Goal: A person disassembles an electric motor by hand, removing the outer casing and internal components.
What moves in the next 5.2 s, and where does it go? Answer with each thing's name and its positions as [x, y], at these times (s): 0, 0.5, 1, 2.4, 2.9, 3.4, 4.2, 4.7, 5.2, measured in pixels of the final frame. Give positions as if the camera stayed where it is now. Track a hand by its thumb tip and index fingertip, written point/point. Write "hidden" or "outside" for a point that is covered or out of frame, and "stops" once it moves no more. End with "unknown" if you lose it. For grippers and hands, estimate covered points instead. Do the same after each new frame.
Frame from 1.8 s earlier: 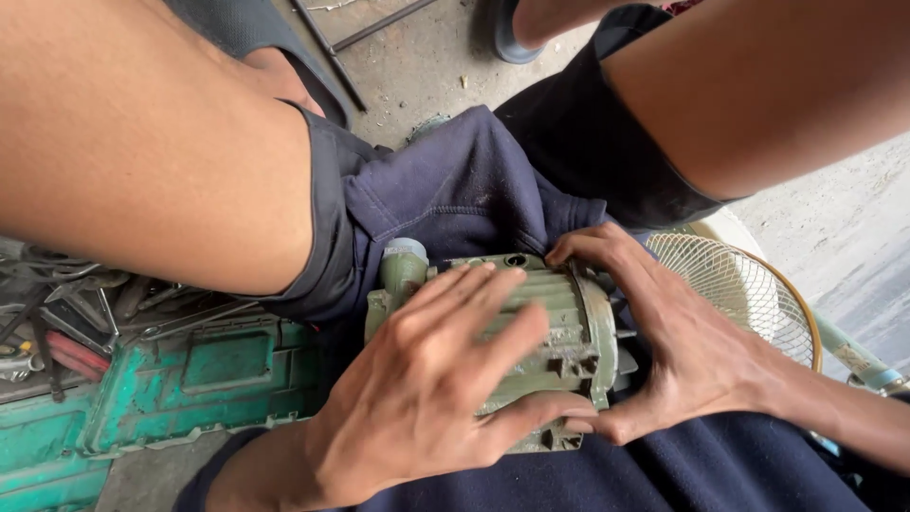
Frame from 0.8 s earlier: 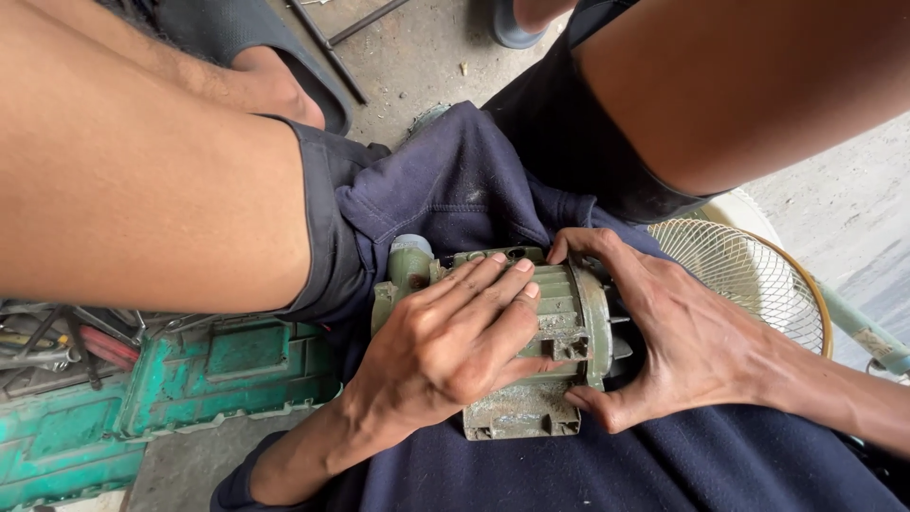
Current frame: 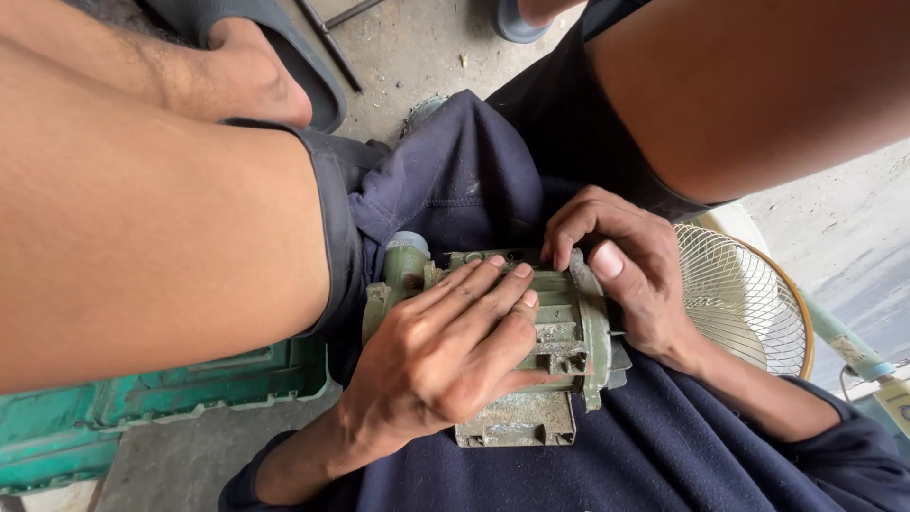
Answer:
green electric pump motor: [503, 336] [497, 333] [493, 326] [498, 332] [499, 328] [450, 299] [412, 277] [416, 264] [413, 278]
left hand: [563, 352]/[523, 303] [546, 355]/[518, 296] [555, 343]/[509, 294] [548, 335]/[516, 295] [554, 328]/[509, 291] [499, 399]/[441, 359] [431, 274]/[417, 254] [435, 249]/[433, 240] [433, 267]/[398, 243]
right hand: [590, 253]/[559, 270] [564, 265]/[563, 271] [603, 381]/[549, 212] [580, 397]/[576, 261] [575, 373]/[579, 244] [527, 194]/[515, 155] [494, 201]/[456, 177] [503, 191]/[466, 170] [525, 207]/[462, 184]

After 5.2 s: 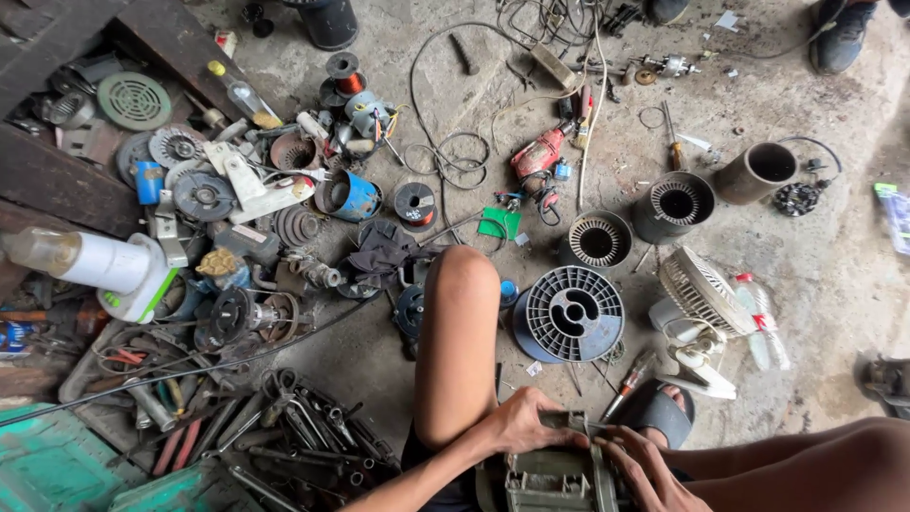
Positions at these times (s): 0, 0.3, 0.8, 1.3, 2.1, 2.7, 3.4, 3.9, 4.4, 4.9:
green electric pump motor: [549, 469] [555, 471] [557, 469] [570, 439] [584, 426] [579, 432] [575, 440] [575, 431] [576, 447] [577, 443]
left hand: [581, 445]/[557, 443] [586, 448]/[576, 441] [587, 445]/[575, 435] [587, 415]/[588, 409] [605, 404]/[594, 404] [607, 411]/[582, 411] [605, 420]/[578, 416] [603, 415]/[575, 411] stops
right hand: [622, 479]/[600, 439] [623, 479]/[603, 433] [627, 476]/[608, 436] [617, 506]/[624, 404] [626, 484]/[625, 399] [626, 483]/[620, 416] [628, 510]/[628, 428] outside/[628, 405] [634, 482]/[638, 441] outside/[624, 425]

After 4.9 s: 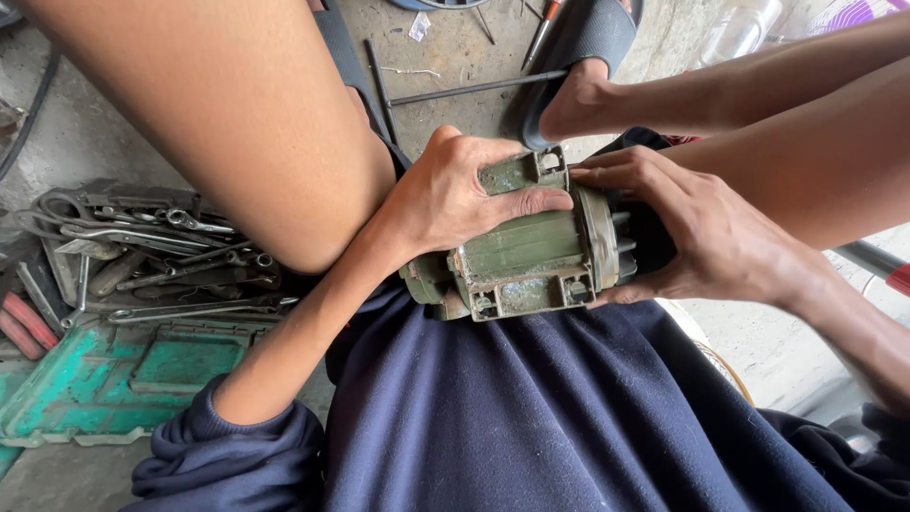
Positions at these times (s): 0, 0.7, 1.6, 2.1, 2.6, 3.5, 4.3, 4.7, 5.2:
green electric pump motor: [520, 242] [518, 241] [517, 244] [517, 247] [517, 246] [514, 244] [525, 245] [536, 245] [537, 251]
left hand: [564, 208]/[505, 193] [567, 207]/[519, 193] [563, 212]/[543, 169] [564, 216]/[541, 191] [561, 216]/[542, 176] [558, 218]/[541, 168] [557, 207]/[510, 198] [562, 219]/[515, 200] [559, 222]/[524, 207]
right hand: [603, 302]/[587, 177] [598, 278]/[591, 176] [611, 307]/[590, 171] [607, 301]/[596, 171] [608, 305]/[595, 178] [608, 315]/[603, 175] [591, 322]/[600, 157] [595, 314]/[598, 177] [597, 316]/[598, 196]

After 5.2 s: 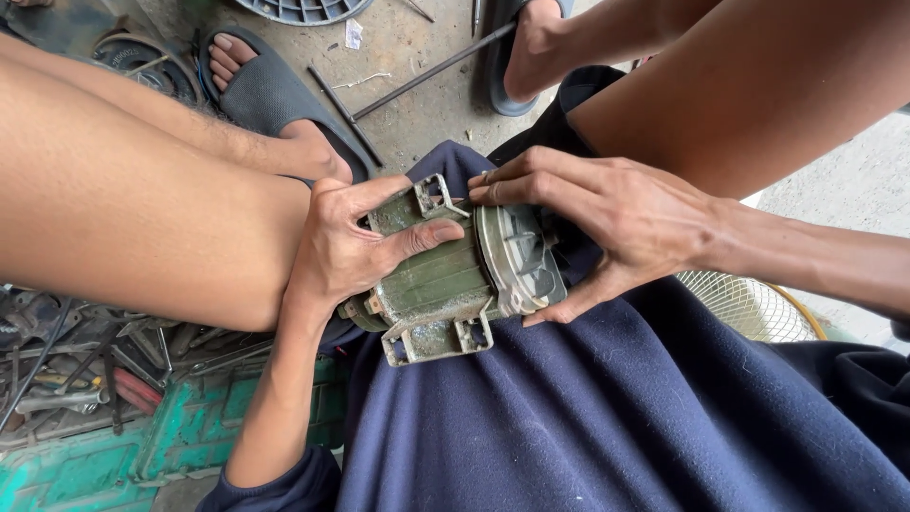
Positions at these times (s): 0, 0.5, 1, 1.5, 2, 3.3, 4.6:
green electric pump motor: [446, 273] [444, 273] [433, 273] [426, 285] [444, 285] [415, 302] [436, 275]
left hand: [460, 235]/[420, 231] [462, 233]/[399, 241] [453, 232]/[412, 232] [442, 254]/[396, 246] [440, 266]/[421, 244] [433, 270]/[423, 223] [402, 265]/[375, 249]
right hand: [535, 316]/[491, 194] [533, 317]/[499, 194] [530, 319]/[490, 196] [526, 307]/[483, 167] [557, 314]/[497, 189] [508, 222]/[473, 179] [537, 267]/[494, 162]

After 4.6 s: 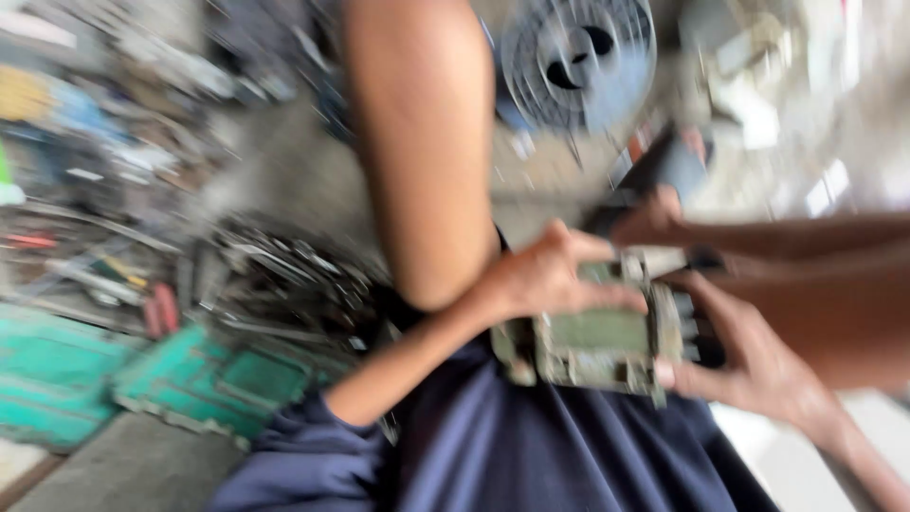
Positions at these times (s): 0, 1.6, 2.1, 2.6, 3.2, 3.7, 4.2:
green electric pump motor: [594, 330] [572, 309] [577, 314] [581, 306] [577, 299] [574, 312] [577, 317]
left hand: [633, 304]/[594, 285] [630, 364]/[611, 283] [630, 366]/[599, 319] [631, 364]/[594, 328] [632, 366]/[589, 332] [625, 354]/[571, 322] [626, 359]/[575, 319]
right hand: [658, 371]/[659, 286] [658, 263]/[648, 236] [651, 276]/[639, 255] [653, 263]/[637, 250] [644, 260]/[635, 247] [657, 278]/[649, 250] [637, 296]/[637, 262]

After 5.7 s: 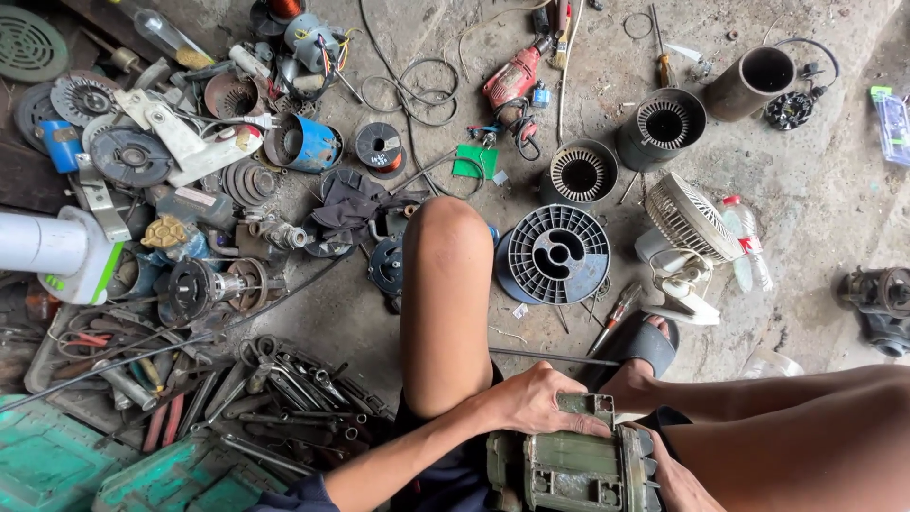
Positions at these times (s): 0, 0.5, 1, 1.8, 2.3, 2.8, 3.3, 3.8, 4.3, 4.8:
green electric pump motor: [572, 458] [566, 447] [572, 459] [585, 451] [586, 458] [589, 462] [583, 457] [574, 441] stops
left hand: [601, 433]/[571, 420] [596, 425]/[557, 414] [603, 435]/[570, 423] [641, 410]/[592, 403] [648, 406]/[628, 413] [640, 412]/[627, 413] [632, 413]/[623, 415] [618, 386]/[611, 392] [620, 385]/[608, 390] [620, 380]/[607, 385]
right hand: [654, 453]/[626, 427] outside/[627, 397] outside/[623, 422] [619, 490]/[627, 436] [615, 507]/[628, 447] [618, 511]/[628, 447] [614, 510]/[628, 452] outside/[630, 423] [646, 460]/[634, 427] [617, 510]/[632, 411]

